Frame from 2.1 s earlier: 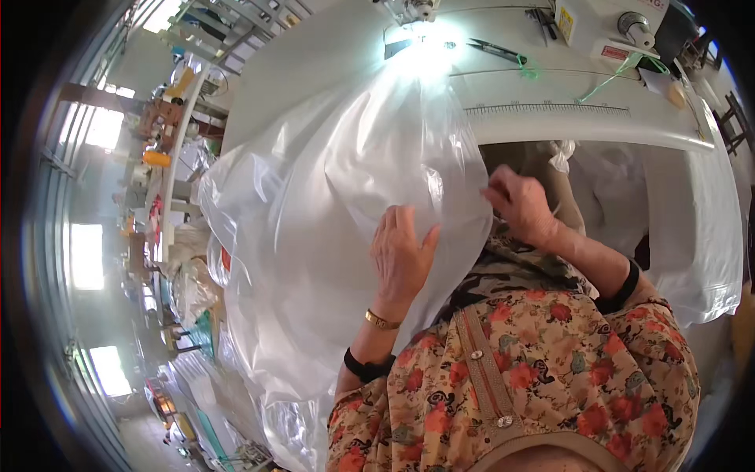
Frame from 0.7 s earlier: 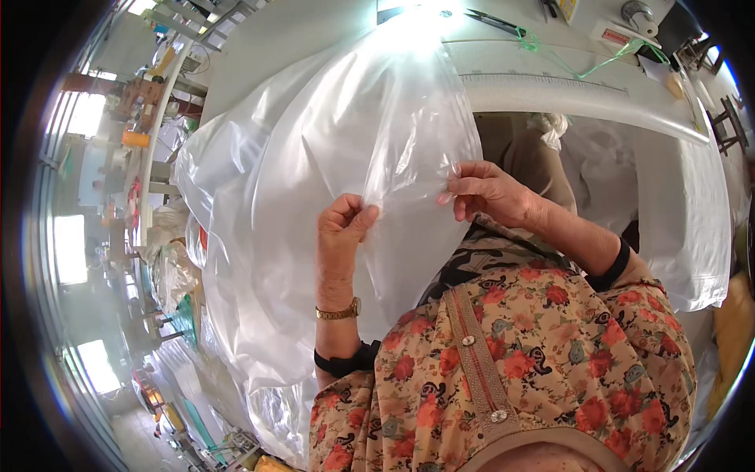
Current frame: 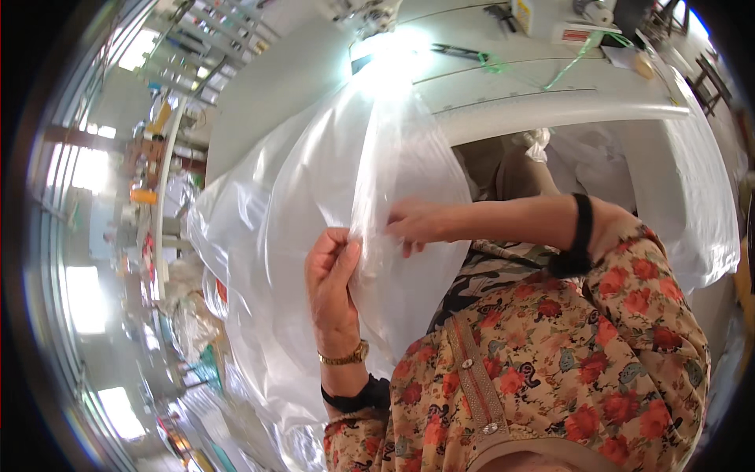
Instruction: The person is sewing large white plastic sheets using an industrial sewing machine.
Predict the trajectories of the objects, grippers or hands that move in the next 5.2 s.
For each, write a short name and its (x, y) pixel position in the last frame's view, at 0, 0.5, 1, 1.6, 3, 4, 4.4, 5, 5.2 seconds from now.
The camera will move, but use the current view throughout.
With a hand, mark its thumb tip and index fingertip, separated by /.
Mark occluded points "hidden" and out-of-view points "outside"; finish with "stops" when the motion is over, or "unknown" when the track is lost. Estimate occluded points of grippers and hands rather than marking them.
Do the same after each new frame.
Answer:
large white plastic sheet: (324, 230) (318, 226) (321, 241) (317, 258) (324, 245) (310, 254) (308, 252) (304, 236) (271, 241)
left hand: (352, 239)/(358, 239) (344, 242)/(349, 238) (390, 273)/(383, 283) (391, 270)/(387, 277) (368, 250)/(371, 257) (415, 252)/(410, 260) (424, 244)/(417, 256) (400, 246)/(386, 251) (377, 106)/(368, 114)
right hand: (384, 235)/(386, 241) (368, 203)/(366, 209) (400, 257)/(404, 257) (412, 309)/(418, 305) (374, 140)/(362, 134) (444, 252)/(444, 249) (435, 269)/(439, 258) (414, 183)/(406, 172) (411, 189)/(413, 182)

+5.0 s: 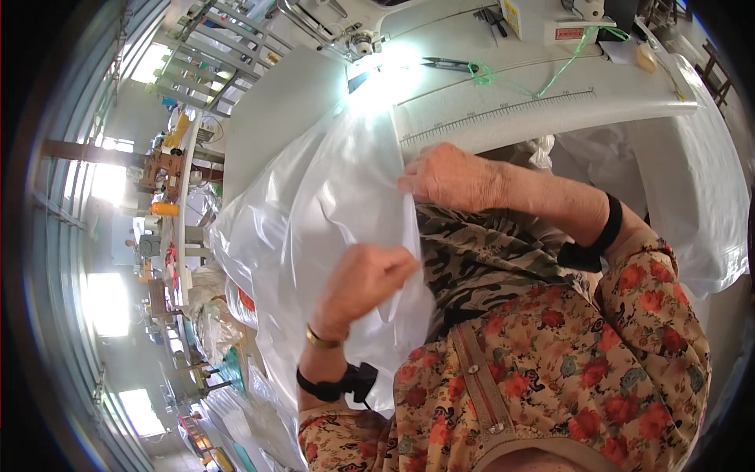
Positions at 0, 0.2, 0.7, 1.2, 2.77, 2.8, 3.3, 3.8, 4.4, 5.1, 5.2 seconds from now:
large white plastic sheet: (319, 248) (288, 253) (290, 250) (299, 251) (308, 256) (307, 255) (308, 247) (314, 258) (315, 252) (308, 255) (305, 259)
left hand: (407, 256)/(394, 260) (381, 123)/(373, 130) (382, 104)/(379, 113) (384, 107)/(380, 116) (396, 107)/(392, 97) (395, 106)/(392, 96) (396, 101)/(394, 104) (399, 105)/(391, 100) (396, 102)/(388, 97) (387, 103)/(383, 97) (386, 115)/(383, 104)
right hand: (421, 194)/(412, 185) (418, 201)/(419, 194) (412, 211)/(407, 203) (408, 222)/(406, 214) (398, 81)/(399, 78) (399, 80)/(398, 77) (416, 88)/(400, 84) (406, 96)/(400, 89) (409, 93)/(406, 94) (411, 104)/(408, 99) (425, 127)/(418, 118)

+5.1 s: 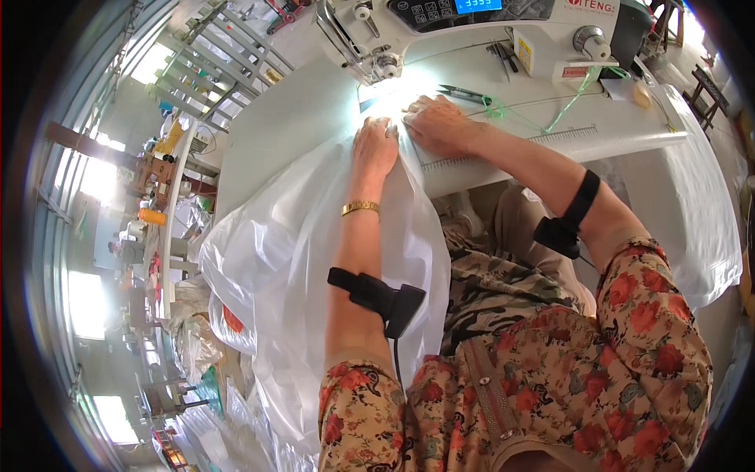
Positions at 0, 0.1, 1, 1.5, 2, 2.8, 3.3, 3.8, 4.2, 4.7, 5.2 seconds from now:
large white plastic sheet: (307, 271) (306, 273) (342, 299) (343, 301) (346, 288) (330, 261) (332, 286) (345, 289) (352, 289) (356, 287) (352, 282)
left hand: (393, 128)/(388, 122) (394, 139)/(390, 129) (426, 303)/(425, 305) (416, 310)/(412, 312) (431, 311)/(437, 308) (404, 322)/(400, 323) (428, 324)/(424, 327) (458, 316)/(448, 321) (472, 313)/(464, 312) (496, 314)/(489, 302) (492, 305)/(489, 296)
right hand: (415, 130)/(412, 125) (428, 153)/(422, 144) (454, 321)/(442, 313) (468, 315)/(460, 308) (452, 353)/(449, 346) (331, 317)/(327, 315) (413, 129)/(414, 139) (404, 99)/(417, 103) (413, 92)/(417, 90) (423, 103)/(421, 100) (425, 111)/(424, 112)

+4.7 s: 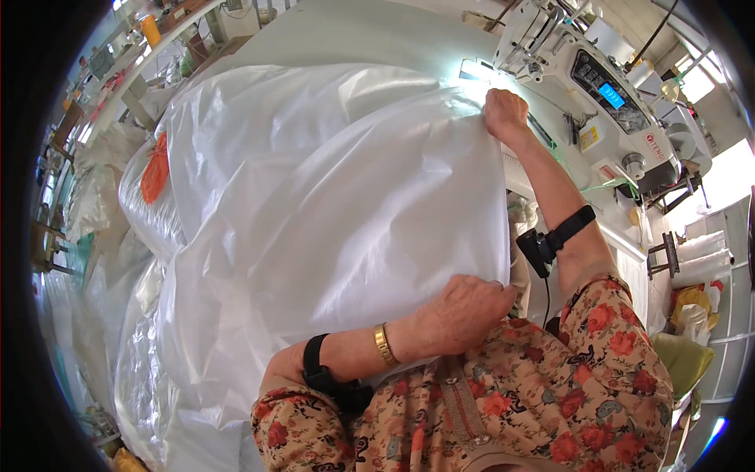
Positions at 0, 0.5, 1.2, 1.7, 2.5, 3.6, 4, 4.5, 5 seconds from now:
large white plastic sheet: (330, 224) (332, 216) (341, 195) (345, 172) (343, 160) (332, 178) (325, 175) (350, 184) (343, 219)
left hand: (486, 319)/(490, 304) (485, 309)/(489, 298) (482, 300)/(487, 294) (470, 271)/(479, 265) (468, 258)/(474, 253) (469, 240)/(462, 241) (476, 249)/(468, 251) (460, 270)/(451, 263) (412, 296)/(412, 286)
right hand: (496, 112)/(495, 109) (494, 119)/(490, 119) (485, 140)/(481, 140) (480, 126)/(475, 115) (475, 131)/(471, 126) (469, 208)/(459, 206) (480, 214)/(469, 213) (475, 255)/(466, 253) (441, 295)/(438, 289)

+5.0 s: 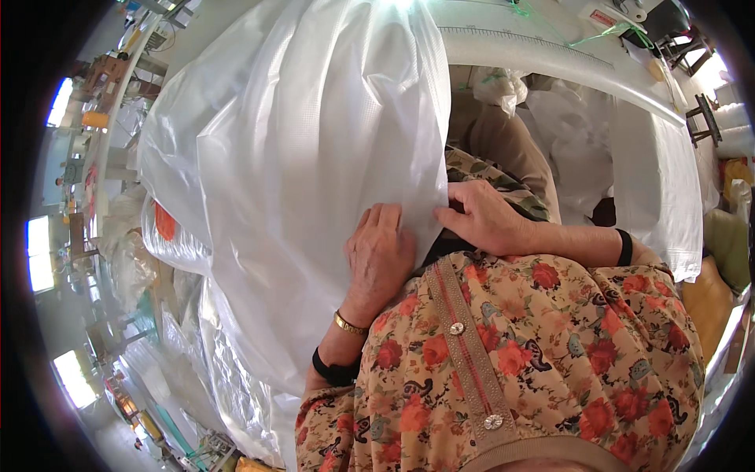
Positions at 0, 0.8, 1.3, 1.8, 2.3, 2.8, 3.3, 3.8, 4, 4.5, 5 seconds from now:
large white plastic sheet: (301, 177) (293, 197) (292, 194) (289, 194) (285, 192) (280, 131) (251, 103) (265, 139) (273, 138) (280, 129) (276, 109)
left hand: (406, 225)/(400, 214) (417, 170)/(411, 134) (403, 151)/(398, 158) (415, 154)/(410, 165) (411, 167)/(407, 169) (350, 165)/(345, 174) (376, 173)/(360, 175) (411, 189)/(408, 191) (456, 180)/(452, 181) (496, 179)/(489, 181) (463, 156)/(457, 159)
right hand: (437, 215)/(436, 207) (446, 223)/(435, 217) (446, 220)/(430, 214) (433, 224)/(434, 218) (421, 230)/(428, 221) (416, 111)/(420, 107) (286, 176)/(285, 170) (421, 6)/(431, 21) (411, 9)/(427, 22) (449, 42)/(442, 32) (426, 33)/(424, 30)

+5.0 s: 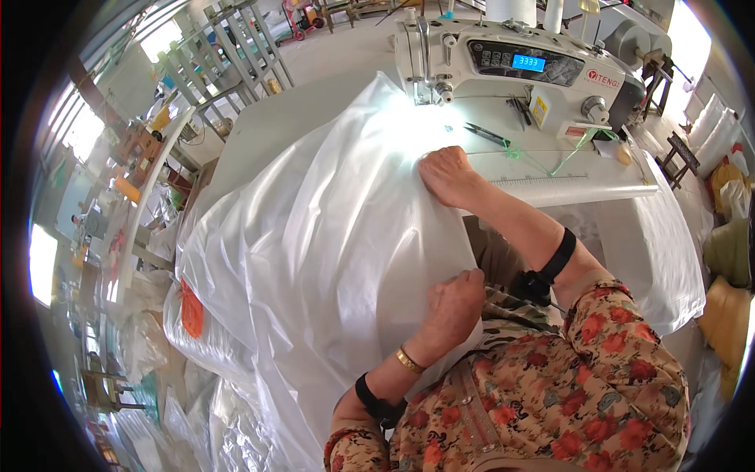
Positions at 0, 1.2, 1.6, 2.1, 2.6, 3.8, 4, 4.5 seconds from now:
large white plastic sheet: (324, 248) (330, 247) (330, 240) (318, 245) (317, 246) (326, 251) (324, 250) (315, 236)
left hand: (477, 286)/(473, 289) (471, 262)/(472, 256) (457, 251)/(462, 243) (452, 208)/(452, 204) (461, 212)/(450, 208) (444, 250)/(438, 248) (437, 242)/(429, 245) (454, 229)/(449, 231)
right hand: (440, 180)/(438, 178) (452, 189)/(448, 174) (446, 183)/(442, 178) (428, 153)/(429, 154) (444, 170)/(449, 159) (447, 294)/(451, 290) (459, 224)/(461, 232) (409, 260)/(409, 252)

